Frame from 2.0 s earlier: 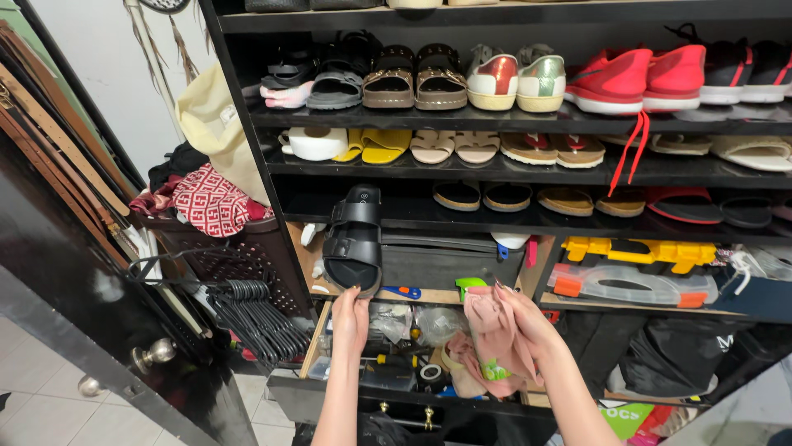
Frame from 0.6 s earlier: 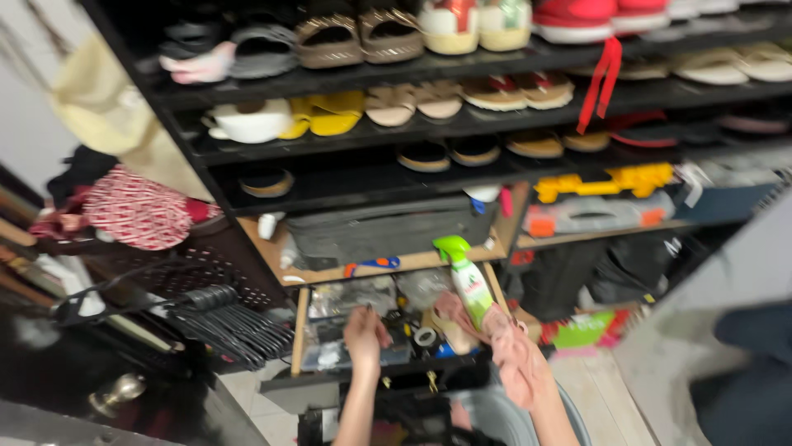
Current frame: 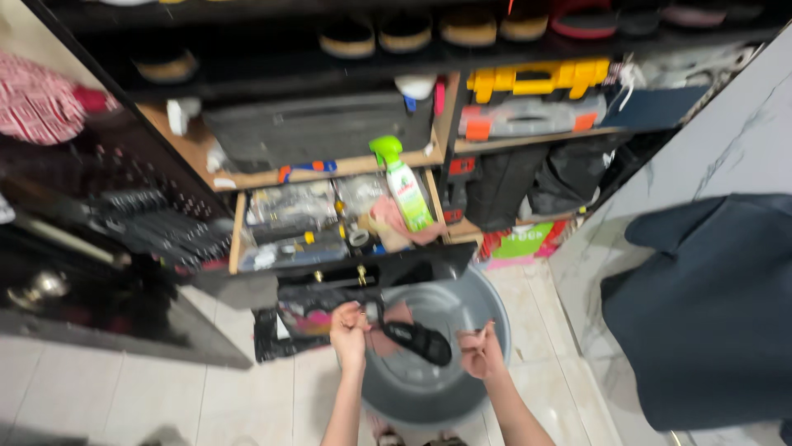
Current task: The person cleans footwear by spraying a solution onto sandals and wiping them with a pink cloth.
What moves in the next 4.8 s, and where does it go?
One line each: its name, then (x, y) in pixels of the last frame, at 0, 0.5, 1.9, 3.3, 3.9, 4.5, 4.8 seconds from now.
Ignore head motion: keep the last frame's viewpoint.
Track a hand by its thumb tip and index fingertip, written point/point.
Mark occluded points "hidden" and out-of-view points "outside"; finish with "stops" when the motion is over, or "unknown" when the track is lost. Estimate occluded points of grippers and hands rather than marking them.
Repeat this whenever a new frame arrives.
black two-strap sandal: (417, 341) (414, 317) (428, 380) (330, 419) (310, 439) (378, 351) (361, 312)
pink cloth: (474, 354) (454, 357) (487, 432) (383, 234) (397, 277) (523, 188) (519, 231)
left hand: (359, 312)/(358, 308) (349, 350)/(364, 352) (387, 365)/(407, 352) (316, 341)/(376, 358) (313, 375)/(351, 326) (327, 308)/(376, 274) (322, 267)/(381, 262)
right hand: (472, 324)/(463, 320) (439, 349)/(429, 334) (455, 400)/(451, 381) (379, 254)/(380, 246) (392, 319)/(371, 299) (527, 153)/(541, 131) (522, 208)/(525, 170)

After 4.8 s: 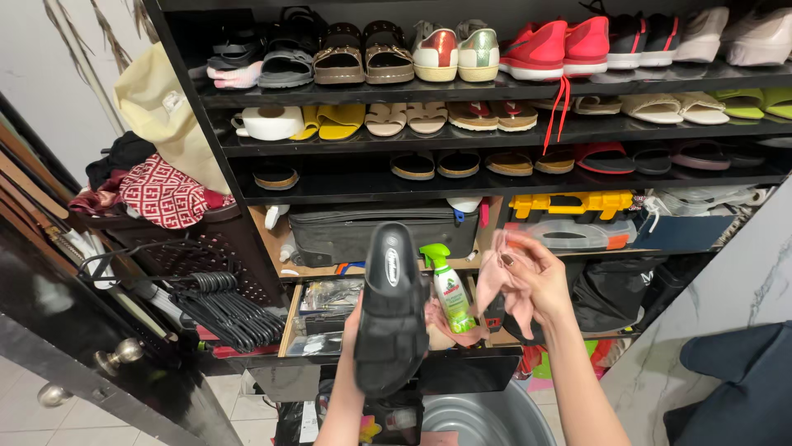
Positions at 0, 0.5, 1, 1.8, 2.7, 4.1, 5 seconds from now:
black two-strap sandal: (391, 312) (386, 302) (396, 302) (419, 306) (378, 300) (377, 296) (379, 303)
pink cloth: (505, 282) (455, 339) (451, 367) (423, 301) (456, 367) (449, 351) (422, 357)
left hand: (365, 290)/(406, 290) (363, 297)/(409, 302) (358, 303)/(392, 285) (381, 310)/(414, 299) (339, 301)/(373, 281) (365, 303)/(400, 295) (392, 322)/(353, 301)
right hand: (506, 266)/(509, 241) (446, 298)/(437, 288) (456, 348)/(447, 319) (410, 344)/(404, 323) (459, 379)/(444, 352) (415, 381)/(401, 353) (427, 356)/(420, 341)

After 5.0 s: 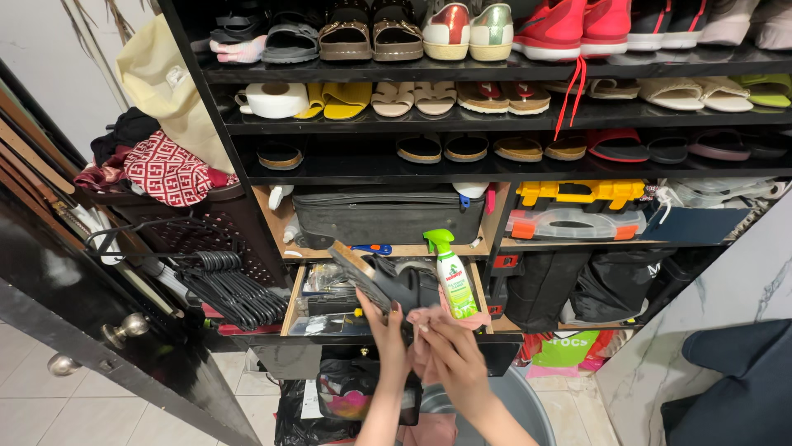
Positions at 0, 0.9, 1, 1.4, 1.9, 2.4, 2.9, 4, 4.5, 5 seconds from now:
black two-strap sandal: (386, 287) (387, 292) (384, 293) (389, 309) (410, 306) (408, 302) (415, 301) stops
pink cloth: (428, 344) (422, 344) (430, 353) (478, 318) (447, 322) (443, 316) (438, 337) (442, 322) (468, 350) (463, 339)
left hand: (399, 307)/(359, 284) (393, 317)/(366, 288) (386, 314)/(372, 287) (365, 315)/(382, 295) (415, 323)/(405, 299) (426, 329)/(394, 299) (392, 312)/(420, 295) (396, 315)/(413, 294) (384, 314)/(412, 292) (405, 325)/(414, 299)
right hand: (433, 343)/(426, 328) (426, 358)/(421, 335) (434, 360)/(429, 346) (495, 312)/(489, 295) (455, 309)/(448, 312) (446, 307)/(439, 313) (442, 322)/(442, 320) (441, 320)/(438, 316) (489, 322)/(466, 317) (472, 310)/(461, 309)

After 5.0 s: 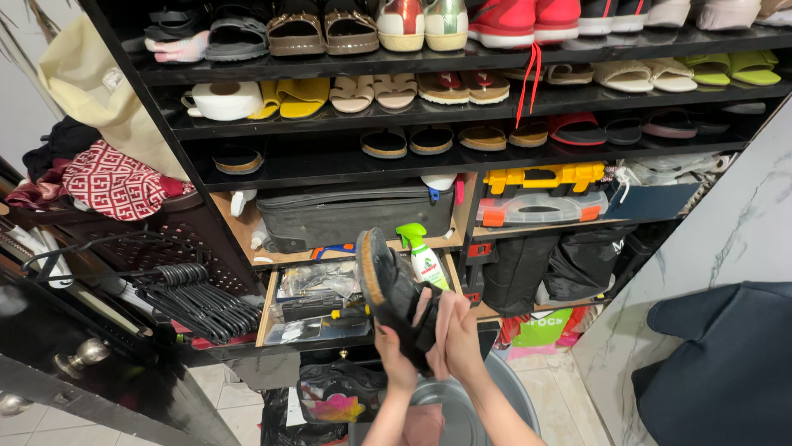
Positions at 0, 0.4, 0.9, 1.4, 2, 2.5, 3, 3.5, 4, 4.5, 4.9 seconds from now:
black two-strap sandal: (396, 300) (392, 300) (389, 293) (387, 289) (377, 296) (380, 298) (394, 283) (384, 299) (382, 303) (387, 301) (396, 291)
pink cloth: (442, 332) (435, 328) (426, 338) (423, 350) (436, 338) (417, 320) (413, 297) (409, 305) (406, 316) (411, 311) (429, 303)
left hand: (382, 324)/(390, 296) (380, 327)/(390, 297) (365, 319)/(390, 295) (355, 313)/(381, 291) (349, 324)/(366, 299) (357, 332)/(370, 312) (351, 325)/(378, 299) (370, 320)/(373, 300) (363, 326)/(360, 304) (365, 315)/(368, 296) (374, 327)/(371, 297)
right hand: (449, 302)/(438, 302) (443, 299)/(431, 297) (412, 319)/(407, 313) (413, 332)/(405, 325) (452, 311)/(433, 300) (436, 308)/(424, 321) (425, 318)/(422, 318) (429, 323)/(423, 314) (428, 317)/(418, 308) (433, 301)/(417, 308) (452, 287)/(442, 294)

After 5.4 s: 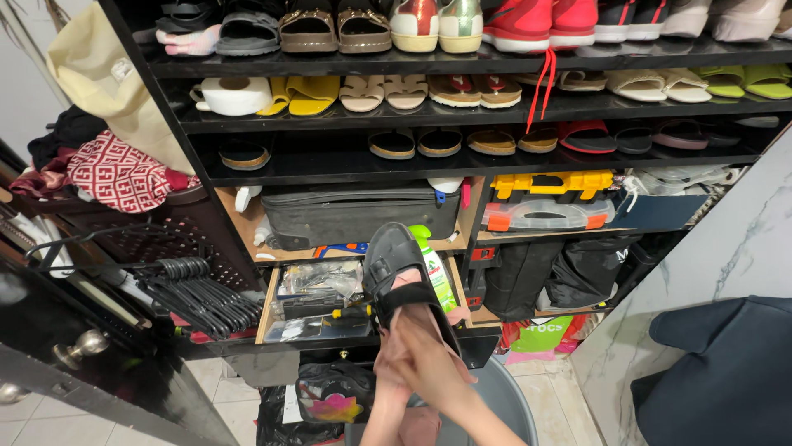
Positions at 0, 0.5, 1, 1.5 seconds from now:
black two-strap sandal: (403, 291) (376, 311) (389, 337) (396, 319)
pink cloth: (415, 325) (432, 361) (395, 288) (379, 307)
left hand: (402, 328)/(407, 304) (354, 330)/(389, 318) (368, 331)/(389, 321) (372, 317)/(386, 308)
right hand: (397, 361)/(401, 323) (459, 359)/(452, 333) (410, 317)/(403, 280) (387, 333)/(386, 302)

